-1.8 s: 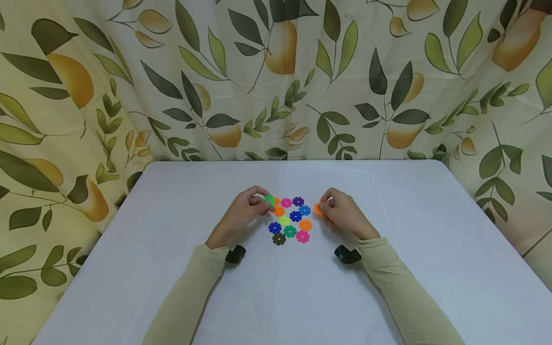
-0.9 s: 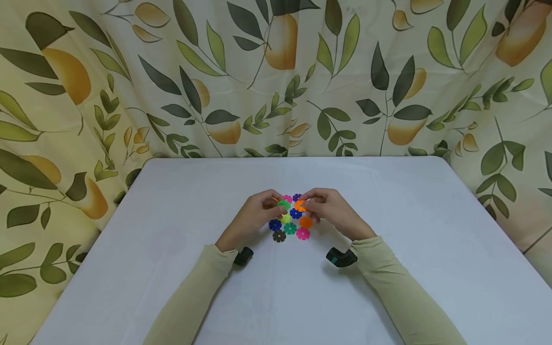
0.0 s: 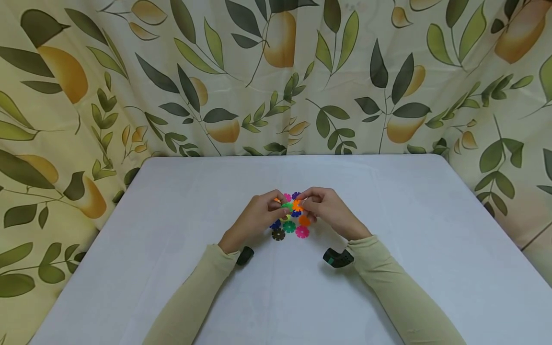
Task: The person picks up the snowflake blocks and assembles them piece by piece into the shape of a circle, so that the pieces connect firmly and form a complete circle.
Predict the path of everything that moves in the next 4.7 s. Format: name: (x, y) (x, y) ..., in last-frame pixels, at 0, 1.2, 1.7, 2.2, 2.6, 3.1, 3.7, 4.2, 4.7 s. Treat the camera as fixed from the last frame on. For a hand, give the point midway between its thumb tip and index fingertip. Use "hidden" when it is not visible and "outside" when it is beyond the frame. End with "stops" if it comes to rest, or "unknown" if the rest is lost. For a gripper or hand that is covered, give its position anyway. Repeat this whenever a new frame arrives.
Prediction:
light green snowflake block: (288, 206) (284, 204) (283, 203) (282, 204) (278, 199) (273, 191) (267, 191) (270, 195) (268, 200)
orange snowflake block: (298, 205) (292, 205) (293, 203) (292, 204) (288, 199) (283, 189) (277, 189) (277, 192) (276, 194)
pink snowflake block: (302, 231) (302, 231) (302, 231) (302, 231) (302, 231) (302, 231) (302, 231) (306, 228) (311, 213)
left hand: (298, 209) (293, 208) (293, 207) (292, 208) (290, 203) (284, 193) (285, 186) (284, 187) (282, 190)
right hand: (309, 202) (304, 202) (307, 200) (305, 202) (307, 198) (313, 210) (310, 224) (313, 230) (323, 211)

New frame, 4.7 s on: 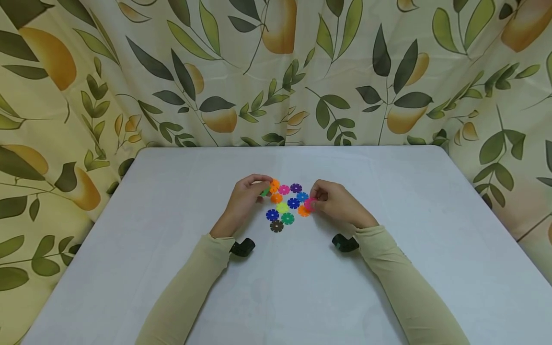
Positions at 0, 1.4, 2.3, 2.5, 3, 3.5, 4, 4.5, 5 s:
light green snowflake block: (267, 192) (281, 201) (280, 206) (282, 208) (272, 199) (269, 197) (268, 198) (269, 201) (273, 209)
orange snowflake block: (274, 186) (289, 196) (289, 199) (290, 199) (275, 190) (272, 188) (270, 188) (272, 192) (279, 200)
pink snowflake block: (310, 205) (298, 195) (294, 194) (292, 191) (279, 182) (275, 179) (274, 180) (276, 184) (285, 193)
teal green snowflake block: (287, 218) (287, 218) (287, 218) (287, 218) (287, 218) (287, 218) (288, 218) (297, 202) (300, 192)
left hand: (280, 182) (295, 191) (296, 193) (297, 192) (284, 183) (280, 181) (280, 180) (285, 183) (294, 191)
right hand: (322, 202) (307, 196) (305, 198) (303, 194) (302, 197) (297, 217) (299, 219) (305, 206) (309, 190)

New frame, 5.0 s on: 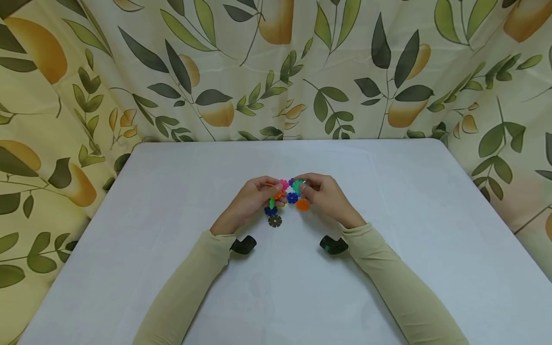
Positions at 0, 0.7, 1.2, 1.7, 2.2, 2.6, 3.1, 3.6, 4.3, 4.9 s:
light green snowflake block: (272, 203) (275, 210) (274, 215) (273, 214) (272, 215) (268, 209) (262, 202) (265, 208) (267, 220) (270, 227)
orange snowflake block: (278, 195) (281, 202) (281, 207) (280, 207) (279, 208) (274, 203) (262, 192) (261, 197) (263, 209) (268, 215)
pink snowflake block: (283, 188) (287, 194) (287, 200) (287, 199) (286, 200) (281, 195) (267, 184) (267, 190) (266, 199) (273, 208)
teal green snowflake block: (298, 186) (297, 191) (294, 196) (292, 196) (293, 198) (288, 191) (273, 176) (268, 180) (271, 191) (277, 199)
dark brown snowflake block: (274, 220) (274, 220) (274, 220) (274, 220) (274, 220) (274, 220) (274, 220) (274, 221) (284, 203) (287, 196)
left hand: (292, 186) (297, 193) (298, 200) (296, 200) (297, 200) (291, 194) (276, 179) (278, 179) (279, 190) (286, 197)
right hand: (307, 185) (304, 187) (301, 192) (300, 191) (300, 195) (298, 186) (293, 201) (285, 222) (296, 208) (297, 197)

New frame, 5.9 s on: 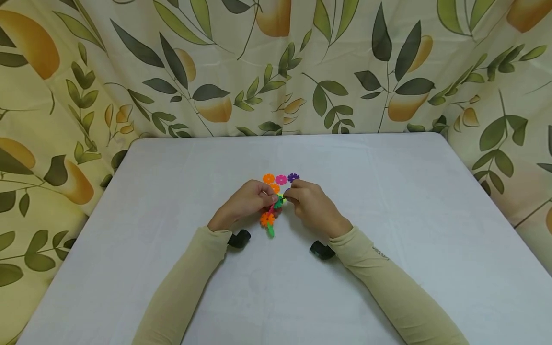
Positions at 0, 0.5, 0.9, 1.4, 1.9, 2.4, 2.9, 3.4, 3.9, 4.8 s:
light green snowflake block: (271, 231) (269, 231) (264, 225) (259, 221) (267, 226) (269, 231) (269, 232) (271, 235) (269, 235) (267, 238)
orange snowflake block: (267, 219) (266, 218) (261, 212) (255, 211) (261, 216) (263, 222) (264, 222) (265, 224) (264, 224) (261, 227)
pink snowflake block: (272, 209) (270, 208) (264, 202) (257, 200) (263, 205) (263, 211) (264, 212) (266, 214) (266, 215) (263, 217)
teal green snowflake block: (279, 201) (277, 201) (270, 195) (261, 193) (265, 197) (268, 204) (269, 205) stops
dark brown snowflake block: (284, 196) (282, 196) (279, 190) (266, 187) (272, 189) (273, 195) (276, 194) (279, 196) (278, 197) (265, 197)
left hand: (287, 201) (286, 200) (279, 195) (270, 189) (277, 190) (281, 196) (285, 196) (287, 198) stops
right hand: (296, 200) (294, 198) (291, 191) (297, 186) (299, 194) (304, 194) (302, 187) (296, 189) (294, 192) (289, 193)

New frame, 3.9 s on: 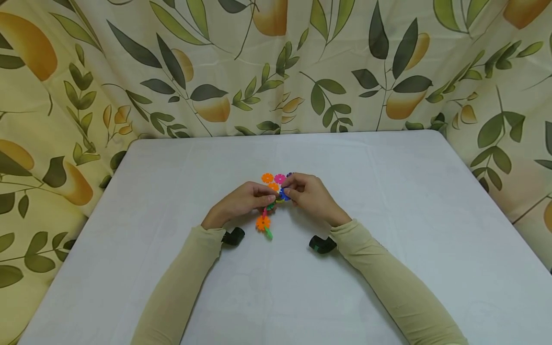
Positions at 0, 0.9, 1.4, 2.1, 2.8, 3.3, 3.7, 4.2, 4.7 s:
orange snowflake block: (263, 223) (260, 226) (255, 227) (259, 234) stops
pink snowflake block: (265, 214) (262, 217) (253, 218) (253, 225) stops
teal green snowflake block: (270, 206) (267, 208) (252, 207) (251, 216) stops
dark brown snowflake block: (277, 196) (264, 197) (257, 197) hidden hidden hidden hidden hidden hidden
dark blue snowflake block: (284, 194) (279, 195) (263, 191) (260, 197) stops
left hand: (287, 200) (285, 201) (271, 198) stops
right hand: (293, 190) (287, 192) (288, 188) (289, 196) (292, 190) (287, 193) (285, 196) stops

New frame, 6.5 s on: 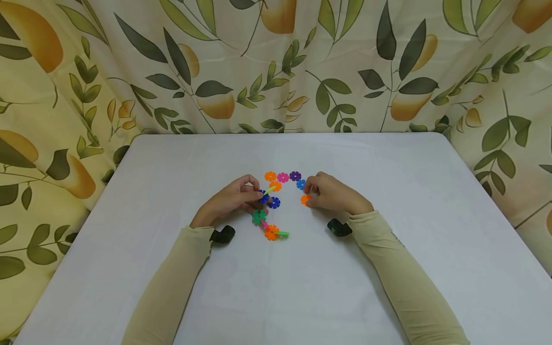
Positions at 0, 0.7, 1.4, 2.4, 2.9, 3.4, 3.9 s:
light green snowflake block: (282, 234) (281, 234) (283, 239) (286, 246) (289, 239) (284, 240) (283, 242)
orange snowflake block: (272, 232) (271, 233) (272, 237) (274, 244) (278, 241) (273, 242) (272, 244)
pink snowflake block: (264, 226) (263, 227) (265, 230) (267, 237) (268, 236) (263, 238) (263, 239)
teal green snowflake block: (259, 218) (257, 219) (261, 221) (261, 228) (260, 229) (255, 232) (254, 234)
dark blue snowflake block: (263, 197) (261, 201) (266, 204) (266, 209) (258, 208) (252, 212) (251, 212)
neon yellow snowflake block: (267, 191) (268, 190) (274, 194) (272, 200) (262, 201) (256, 202) (257, 204)
orange snowflake block: (306, 199) (306, 184) (291, 187) (277, 195) (269, 192) (262, 195) (261, 196)
left hand: (271, 193) (277, 194) (284, 199) (284, 204) (276, 202) (269, 201) (270, 200)
right hand: (316, 199) (318, 185) (303, 184) (291, 193) (289, 187) (283, 199) (291, 204)

